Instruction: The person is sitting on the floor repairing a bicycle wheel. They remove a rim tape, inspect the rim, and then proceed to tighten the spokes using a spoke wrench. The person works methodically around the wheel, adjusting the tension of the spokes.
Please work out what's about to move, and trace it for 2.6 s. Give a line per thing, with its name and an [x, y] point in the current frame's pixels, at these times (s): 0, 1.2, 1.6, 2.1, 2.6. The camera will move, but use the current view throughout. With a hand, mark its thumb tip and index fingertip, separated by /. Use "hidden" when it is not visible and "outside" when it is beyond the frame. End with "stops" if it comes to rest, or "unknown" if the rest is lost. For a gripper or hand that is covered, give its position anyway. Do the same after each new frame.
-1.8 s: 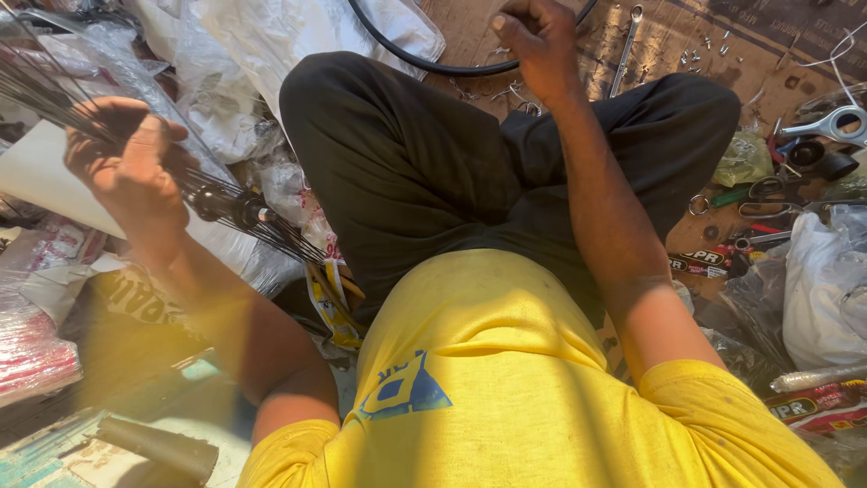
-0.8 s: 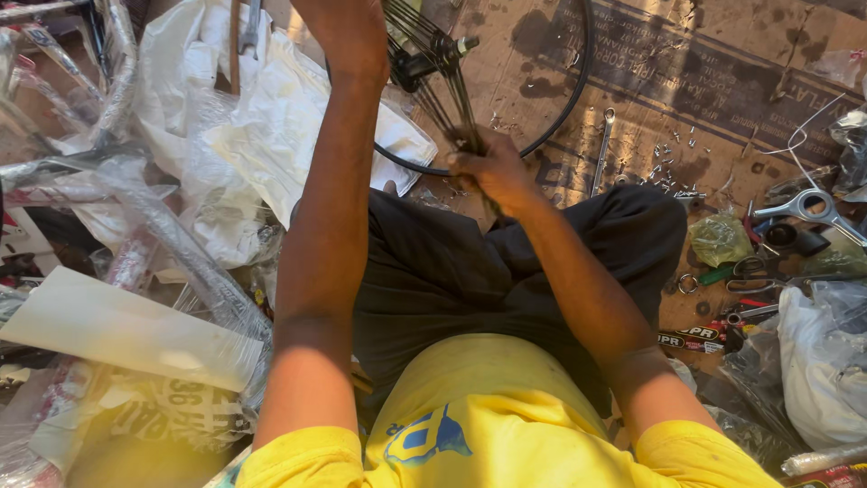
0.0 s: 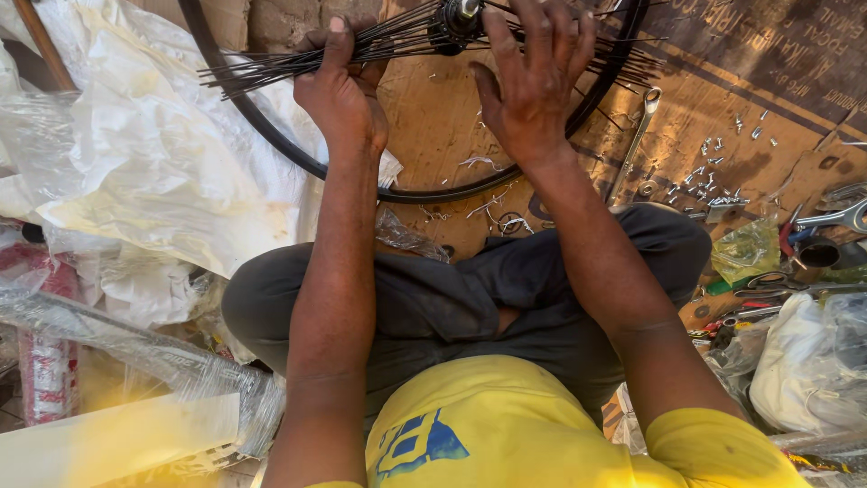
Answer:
bicycle hub with black spokes: [454, 24] [433, 27] [430, 19] [426, 25] [421, 21]
left hand: [337, 28]/[338, 35] [330, 28]/[331, 34] [343, 38]/[371, 41] [378, 31]/[372, 19] [381, 47]/[370, 31]
right hand: [485, 67]/[488, 26] [548, 46]/[553, 39] [468, 120]/[464, 104] [472, 110]/[459, 115] [458, 110]/[462, 106]

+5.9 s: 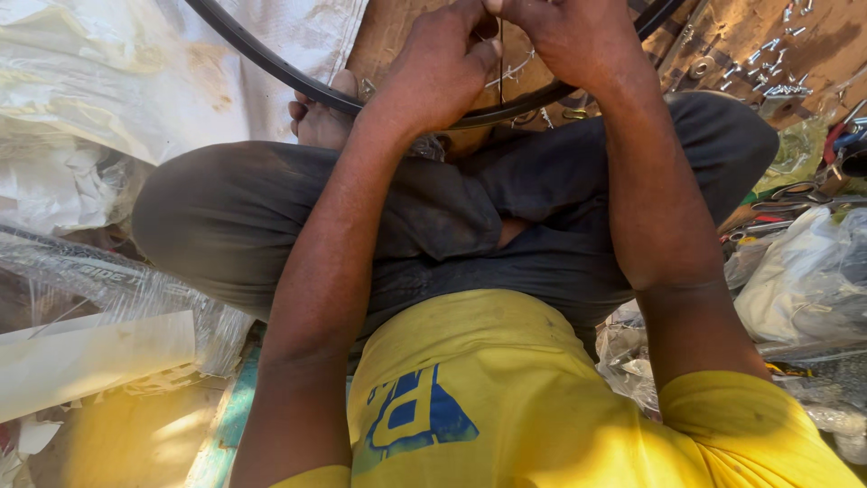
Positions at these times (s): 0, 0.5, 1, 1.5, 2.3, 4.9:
black bicycle wheel rim: [359, 108] [361, 107] [368, 103] [377, 116] [389, 119] outside
left hand: [493, 45]/[491, 29] [503, 55]/[502, 51] [486, 74]/[491, 59] [513, 94]/[501, 89] [521, 93]/[506, 86] outside

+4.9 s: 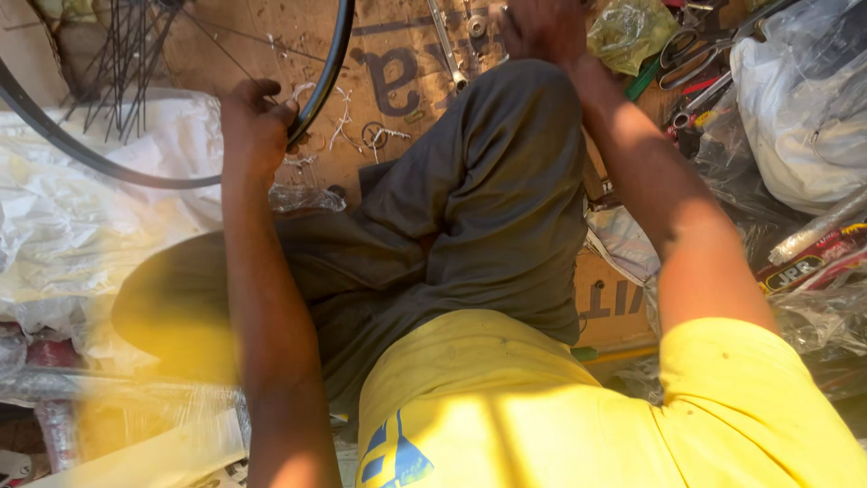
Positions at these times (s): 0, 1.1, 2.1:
bicycle hub with black spokes: [146, 16] outside outside
black bicycle wheel rim: [176, 182] [166, 162] [170, 165]
left hand: [294, 103]/[281, 89] [279, 91]/[264, 74] [287, 89]/[271, 75]

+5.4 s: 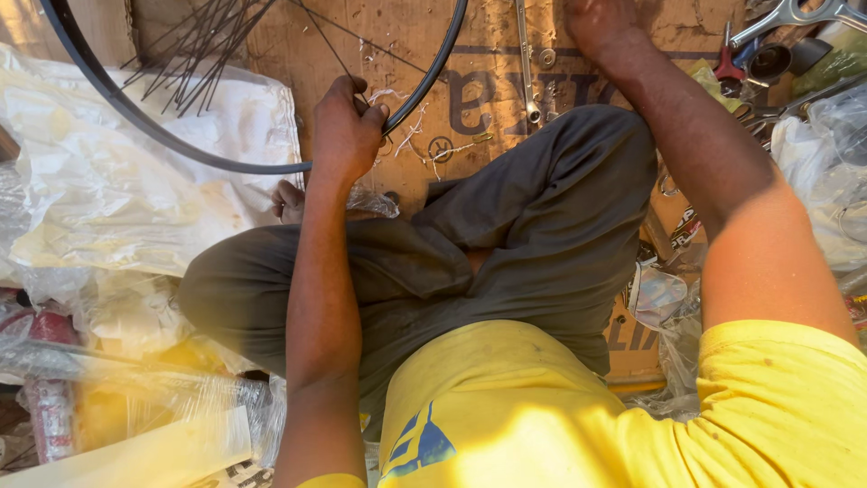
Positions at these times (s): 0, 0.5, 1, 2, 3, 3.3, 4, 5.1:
bicycle hub with black spokes: [219, 27] [184, 76] [182, 84] hidden hidden hidden hidden hidden
black bicycle wheel rim: [264, 168] [278, 170] [277, 174] [295, 160] [305, 162] [305, 162] [308, 162] [277, 186]
handful of silver spoke nipples: hidden hidden [582, 13] [414, 158] [410, 153] [410, 156] [411, 156] [454, 148]
left hand: [381, 106]/[364, 86] [379, 104]/[363, 84] [376, 104]/[358, 83] [386, 93]/[375, 97] [388, 94]/[378, 100] [389, 95]/[380, 100] [388, 94]/[372, 85] [326, 139]/[305, 119]
right hand: outside/[582, 4] outside outside [405, 141]/[405, 132] [412, 128]/[402, 119] [416, 120]/[398, 122] [409, 127]/[408, 117] [466, 119]/[456, 114]

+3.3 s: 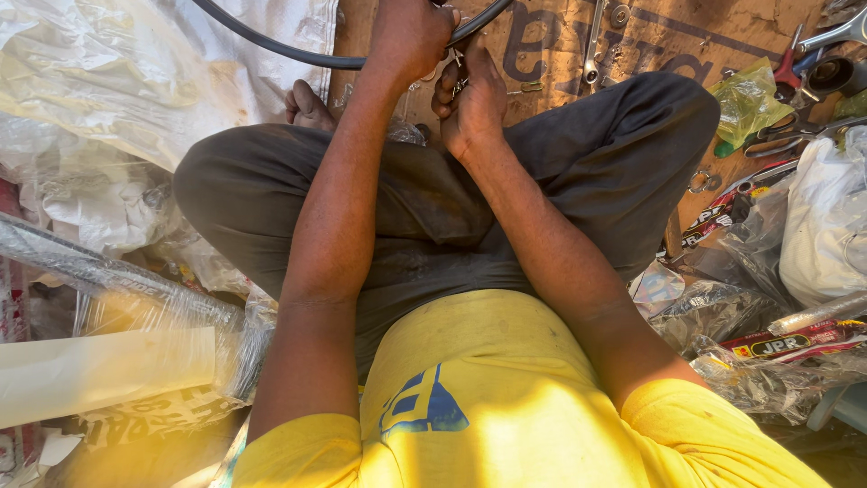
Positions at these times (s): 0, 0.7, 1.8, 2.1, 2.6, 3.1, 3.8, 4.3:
black bicycle wheel rim: [345, 62] [348, 63] [308, 87] [332, 93] [324, 82] stops
handful of silver spoke nipples: [458, 85] [460, 84] [502, 91] [486, 101] [471, 94] [471, 92] [477, 90] hidden
left hand: [454, 11]/[443, 14] [455, 8]/outside [373, 43]/[356, 15] [432, 64]/[432, 13] [449, 45]/[446, 26] [450, 42]/[446, 25] [448, 44]/[452, 21] [458, 52]/[457, 23]
right hand: [476, 46]/[455, 44] [469, 51]/[468, 41] [524, 62]/[514, 54] [503, 59]/[489, 65] [468, 71]/[469, 57] [471, 59]/[470, 46] [480, 49]/[483, 36] [489, 40]/[474, 33]

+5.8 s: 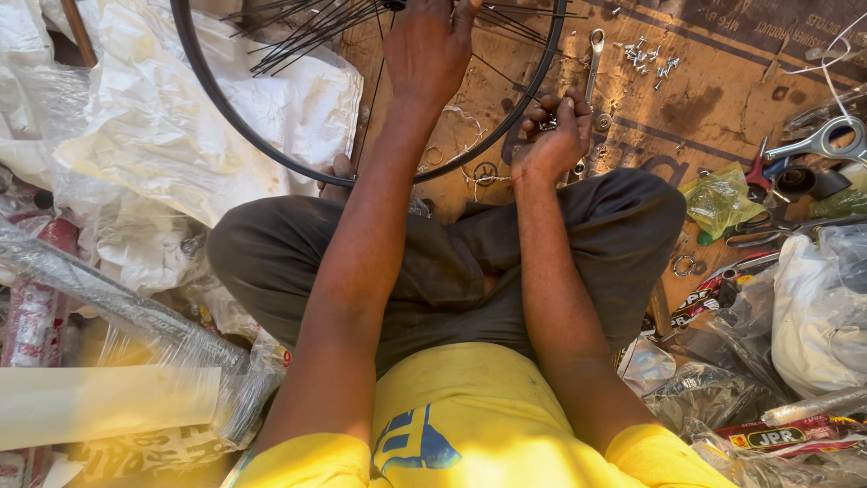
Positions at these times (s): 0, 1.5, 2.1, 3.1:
bicycle hub with black spokes: [386, 7] [345, 8] [352, 4] [310, 40]
black bicycle wheel rim: [359, 183] [364, 167] [368, 158] [352, 179]
left hand: outside outside outside/[456, 16] [453, 108]/[443, 112]
right hand: [569, 103]/[570, 92] [505, 97]/[504, 103] [524, 107]/[512, 108] [529, 98]/[509, 101]

